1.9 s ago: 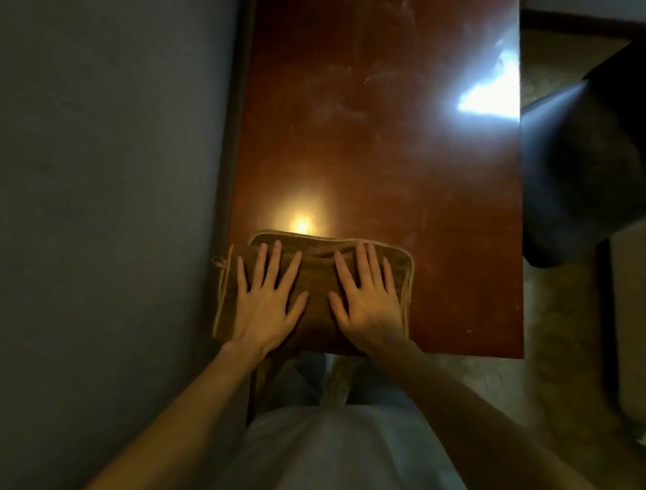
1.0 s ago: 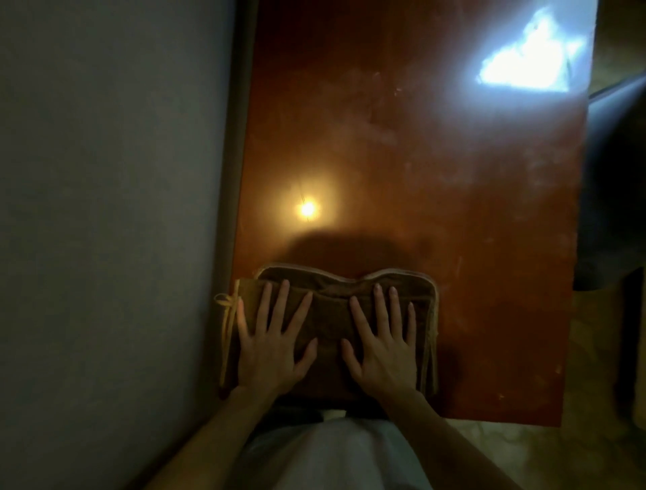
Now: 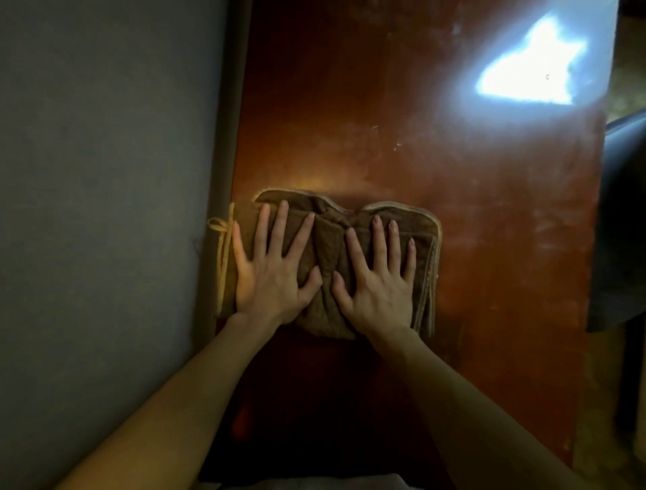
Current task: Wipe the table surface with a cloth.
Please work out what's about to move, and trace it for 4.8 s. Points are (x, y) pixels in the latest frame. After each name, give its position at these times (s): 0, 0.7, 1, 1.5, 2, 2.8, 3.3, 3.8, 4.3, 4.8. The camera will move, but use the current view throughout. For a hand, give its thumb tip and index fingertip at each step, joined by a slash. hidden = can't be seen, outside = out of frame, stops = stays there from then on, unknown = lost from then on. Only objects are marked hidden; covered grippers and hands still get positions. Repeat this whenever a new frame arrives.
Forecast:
folded brown cloth: (327, 267) (331, 194) (334, 169) (337, 131) (338, 124) (322, 220) (313, 303) (312, 366) (329, 431) (369, 465)
left hand: (316, 266)/(306, 215) (321, 192)/(310, 140) (323, 166)/(310, 115) (327, 123)/(312, 73) (327, 113)/(313, 65) (310, 216)/(294, 169) (299, 304)/(281, 261) (297, 368)/(280, 325) (314, 434)/(292, 390) (352, 468)/(330, 422)
right hand: (338, 271)/(355, 228) (342, 198)/(357, 155) (344, 171)/(360, 130) (349, 131)/(365, 88) (351, 121)/(367, 80) (335, 225)/(353, 185) (329, 306)/(345, 265) (327, 372)/(344, 331) (347, 432)/(366, 391) (389, 466)/(406, 423)

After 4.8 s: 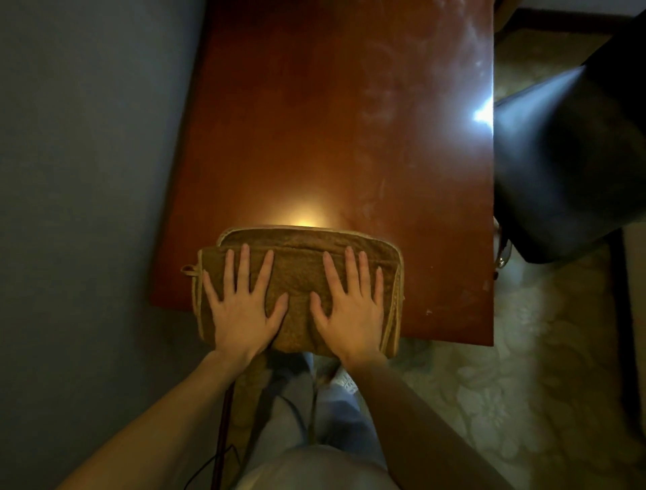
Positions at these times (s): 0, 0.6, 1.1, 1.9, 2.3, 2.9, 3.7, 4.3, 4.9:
folded brown cloth: (299, 292) (352, 286) (364, 269) (355, 183) (358, 138) (365, 90) (374, 57) (371, 84) (341, 221)
left hand: (283, 294)/(266, 254) (340, 288)/(325, 242) (351, 269)/(339, 224) (342, 186)/(330, 141) (346, 139)/(334, 95) (355, 89)/(345, 48) (364, 56)/(353, 17) (362, 87)/(347, 48) (330, 227)/(313, 184)
right hand: (316, 293)/(331, 254) (375, 287)/(393, 248) (384, 268)/(404, 227) (376, 183)/(393, 145) (378, 138)/(395, 103) (385, 92)/(403, 58) (393, 55)/(410, 24) (387, 84)/(403, 55) (361, 225)/(376, 188)

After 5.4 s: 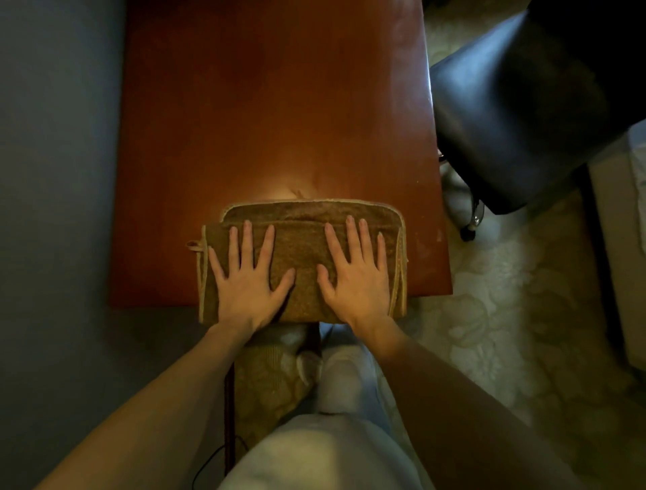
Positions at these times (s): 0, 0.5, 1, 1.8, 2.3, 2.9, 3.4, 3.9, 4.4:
folded brown cloth: (303, 262) (318, 274) (354, 275) (365, 231) (368, 197) (369, 163) (369, 128) (369, 92) (368, 51)
left hand: (292, 269)/(267, 228) (308, 284)/(285, 240) (350, 282)/(324, 239) (366, 232)/(344, 191) (368, 199)/(350, 158) (372, 164)/(353, 124) (376, 128)/(355, 90) (378, 87)/(356, 53) (379, 41)/(355, 12)
right hand: (324, 265)/(334, 225) (342, 286)/(355, 247) (383, 281)/(399, 244) (393, 230)/(417, 193) (393, 193)/(415, 155) (394, 159)/(413, 121) (396, 122)/(413, 86) (397, 82)/(410, 47) (397, 38)/(406, 4)

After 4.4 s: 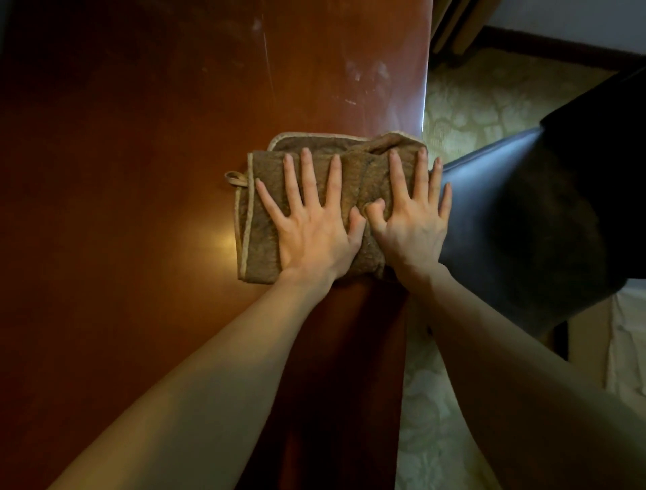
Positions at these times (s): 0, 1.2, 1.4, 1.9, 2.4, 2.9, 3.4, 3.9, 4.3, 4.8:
folded brown cloth: (340, 207) (350, 146) (352, 135) (359, 86) (361, 46) (363, 55) (343, 179) (289, 325) (218, 395) (192, 413)
left hand: (355, 206)/(329, 158) (367, 134)/(335, 89) (368, 122)/(337, 78) (375, 70)/(348, 25) (380, 27)/outside (378, 41)/outside (360, 176)/(343, 127) (289, 328)/(271, 274) (206, 401)/(179, 344) (174, 403)/(139, 352)
right hand: (380, 201)/(401, 155) (388, 127)/(403, 84) (391, 118)/(406, 75) (397, 72)/(416, 30) (402, 27)/outside (403, 35)/outside (384, 171)/(398, 136) (313, 323)/(332, 275) (236, 397)/(256, 342) (202, 409)/(242, 354)

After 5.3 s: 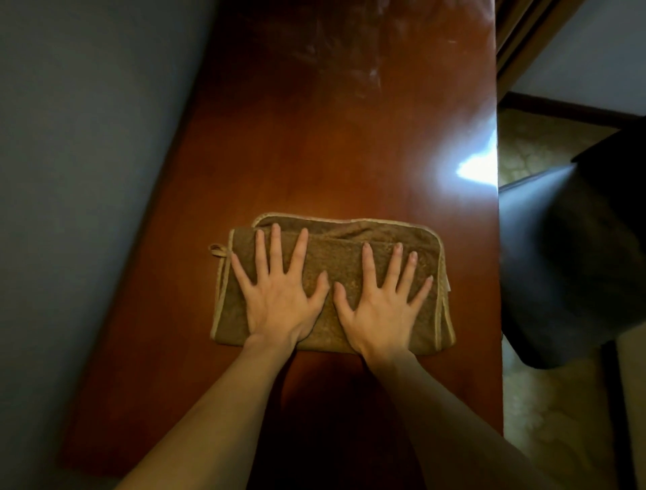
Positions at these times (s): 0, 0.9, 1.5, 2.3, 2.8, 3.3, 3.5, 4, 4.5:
folded brown cloth: (333, 285) (340, 178) (342, 140) (350, 91) (355, 63) (357, 41) (357, 39) (356, 38) (353, 55)
left hand: (322, 273)/(300, 231) (336, 164)/(315, 128) (340, 122)/(320, 89) (349, 72)/(329, 42) (353, 43)/(334, 16) (356, 22)/outside (356, 19)/outside (357, 20)/outside (356, 35)/(338, 10)
right hand: (340, 284)/(370, 247) (348, 177)/(375, 144) (352, 135)/(375, 106) (360, 83)/(382, 60) (364, 53)/(385, 31) (367, 30)/(387, 10) (367, 27)/(387, 7) (367, 27)/(386, 8) (363, 47)/(385, 28)

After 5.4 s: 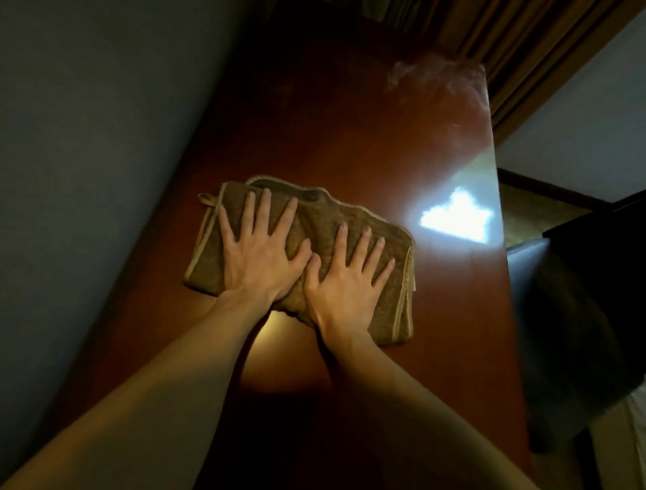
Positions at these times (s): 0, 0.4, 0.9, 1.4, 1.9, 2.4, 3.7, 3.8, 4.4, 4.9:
folded brown cloth: (306, 259) (245, 292) (247, 255) (263, 199) (272, 154) (287, 109) (308, 63) (307, 62) (307, 63) (299, 112)
left hand: (307, 238)/(290, 195) (235, 268)/(212, 222) (235, 229)/(217, 186) (253, 171)/(238, 134) (265, 129)/(251, 95) (280, 82)/(265, 57) (301, 40)/(289, 14) (300, 39)/(289, 14) (301, 40)/(292, 12) (299, 98)/(287, 68)
right hand: (317, 255)/(347, 225) (252, 285)/(290, 246) (252, 246)/(286, 213) (268, 187)/(298, 162) (276, 141)/(303, 121) (292, 95)/(316, 79) (311, 47)/(331, 36) (310, 47)/(331, 37) (309, 48)/(331, 36) (305, 104)/(332, 88)

